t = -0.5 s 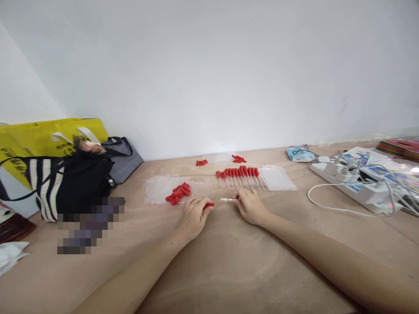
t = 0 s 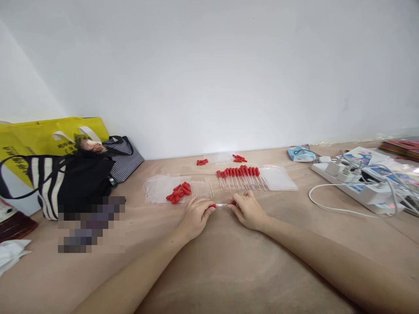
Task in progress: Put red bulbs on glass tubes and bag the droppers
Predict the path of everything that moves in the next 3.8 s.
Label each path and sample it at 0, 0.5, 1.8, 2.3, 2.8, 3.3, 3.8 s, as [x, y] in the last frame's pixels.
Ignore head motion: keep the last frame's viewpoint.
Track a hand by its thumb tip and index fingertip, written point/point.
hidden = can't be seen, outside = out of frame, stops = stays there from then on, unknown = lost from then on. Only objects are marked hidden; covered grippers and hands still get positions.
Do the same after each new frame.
red rubber bulb: [212, 207] [211, 211] [225, 176] [219, 174] stops
glass dropper tube: [224, 205] [224, 209] [232, 185] hidden hidden hidden [220, 183]
red rubber bulb: hidden hidden hidden hidden hidden [175, 191] [212, 211]
left hand: [214, 208]/[216, 209] [216, 211]/[217, 214] [207, 207]/[205, 209] [208, 210]/[206, 213] [178, 190]/[174, 189] [183, 187]/[180, 190] [211, 211]/[207, 212]
right hand: [231, 206]/[231, 207] [229, 209]/[230, 212] [233, 187]/[232, 187] [223, 179]/[224, 180] [212, 188]/[216, 192] [211, 188]/[215, 191] [237, 200]/[241, 203]

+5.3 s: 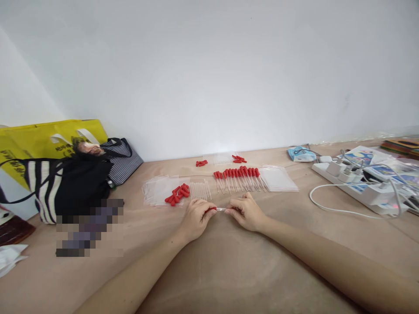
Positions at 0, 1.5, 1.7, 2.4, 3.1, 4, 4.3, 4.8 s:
red rubber bulb: [211, 209] [217, 174] [208, 175] stops
glass dropper tube: [223, 209] [226, 184] [213, 185] stops
left hand: [215, 209]/[217, 212] [203, 203]/[201, 198] [205, 207]/[205, 208] [205, 207]/[205, 209] [184, 198]/[185, 194] [208, 223]/[213, 221] [219, 218]/[210, 209] [216, 211]/[219, 208]
right hand: [227, 210]/[230, 214] [231, 190]/[230, 193] [227, 183]/[226, 183] [216, 185]/[219, 188] [211, 190]/[209, 190] [240, 214]/[242, 208] [235, 212]/[239, 210] [234, 206]/[235, 209]

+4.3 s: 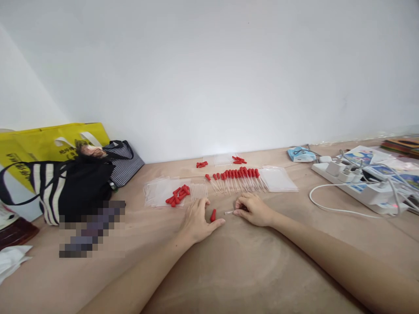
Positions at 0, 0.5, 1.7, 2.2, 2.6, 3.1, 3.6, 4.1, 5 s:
red rubber bulb: [213, 215] [217, 209] [215, 219] [213, 214] [221, 182] [223, 179] hidden hidden hidden
glass dropper tube: [232, 212] [228, 205] [226, 217] [223, 213] [231, 190] hidden hidden hidden hidden
left hand: [219, 218]/[211, 209] [217, 211]/[219, 209] [222, 219]/[221, 223] [218, 214]/[218, 218] [205, 210]/[203, 210] [207, 212]/[203, 217] [207, 212]/[203, 217] [207, 212]/[203, 217] [186, 188]/[182, 187]
right hand: [235, 212]/[239, 211] [234, 207]/[235, 210] [232, 215]/[230, 220] [229, 216]/[226, 217] [237, 196]/[234, 197] [225, 185]/[225, 183] [215, 184]/[218, 184] [217, 182]/[219, 185] [210, 186]/[213, 190]

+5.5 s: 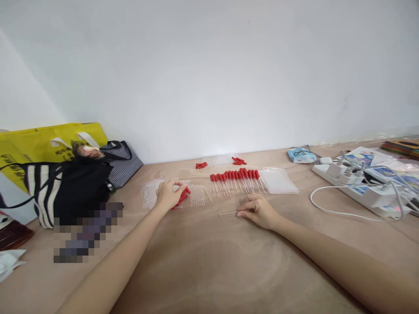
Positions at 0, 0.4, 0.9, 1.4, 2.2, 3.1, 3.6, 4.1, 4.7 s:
red rubber bulb: [179, 184] [209, 216] [212, 218] [211, 215] [210, 216] [211, 220] [210, 221] [211, 220] [218, 175]
glass dropper tube: [228, 213] [228, 213] [225, 216] [225, 217] [222, 215] [222, 219] [220, 219] [222, 220] hidden
left hand: [186, 187]/[184, 189] [205, 216]/[203, 214] [215, 220]/[219, 219] [213, 216]/[217, 216] [214, 216]/[216, 219] [217, 220]/[216, 223] [217, 220]/[216, 224] [215, 221]/[215, 219] [211, 220]/[211, 223]
right hand: [237, 214]/[238, 214] [237, 217]/[235, 211] [231, 216]/[230, 215] [231, 217]/[235, 215] [229, 215]/[230, 219] [228, 218]/[231, 225] [223, 217]/[224, 224] [225, 220]/[226, 220] [221, 180]/[222, 184]

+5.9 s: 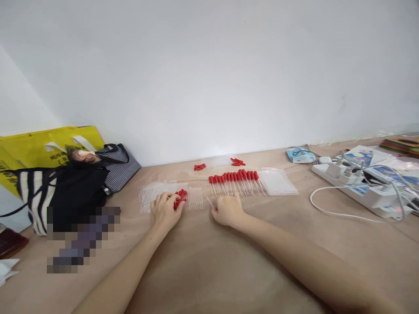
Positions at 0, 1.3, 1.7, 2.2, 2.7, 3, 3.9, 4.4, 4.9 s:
red rubber bulb: [177, 203] [210, 213] [208, 217] [210, 223] [209, 226] [212, 224] [211, 180] [198, 183] [198, 183]
glass dropper tube: [211, 203] [221, 212] [218, 217] [220, 221] [221, 222] [220, 223] [213, 189] [202, 192] [202, 192]
left hand: [182, 202]/[179, 200] [211, 216]/[214, 217] [212, 218]/[213, 221] [215, 223]/[216, 226] [219, 228]/[217, 227] [217, 227]/[219, 226] [209, 224]/[210, 227] [179, 202]/[172, 198] [179, 203]/[175, 200]
right hand: [215, 208]/[219, 211] [232, 215]/[225, 216] [228, 220]/[224, 221] [228, 222]/[224, 225] [226, 221]/[223, 224] [226, 225]/[224, 226] [217, 186]/[216, 184] [201, 196]/[206, 199] [202, 199]/[206, 202]

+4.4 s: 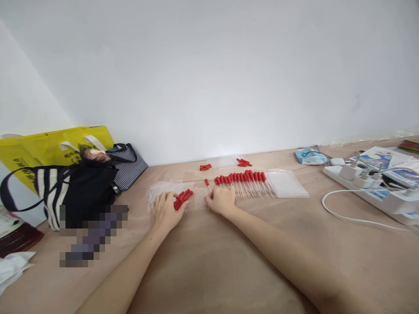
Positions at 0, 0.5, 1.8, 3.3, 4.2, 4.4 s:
red rubber bulb: hidden [178, 203] [217, 216] [216, 226] [212, 179] [214, 181]
glass dropper tube: hidden [206, 199] [228, 216] [230, 223] hidden hidden
left hand: [186, 201]/[178, 197] [185, 202]/[182, 198] [219, 218]/[223, 221] [224, 227]/[224, 228] [212, 220]/[214, 221] [213, 220]/[214, 221]
right hand: [208, 195]/[213, 199] [209, 198]/[212, 201] [238, 221]/[232, 220] [236, 223]/[231, 224] [215, 188]/[213, 187] [214, 188]/[214, 191]

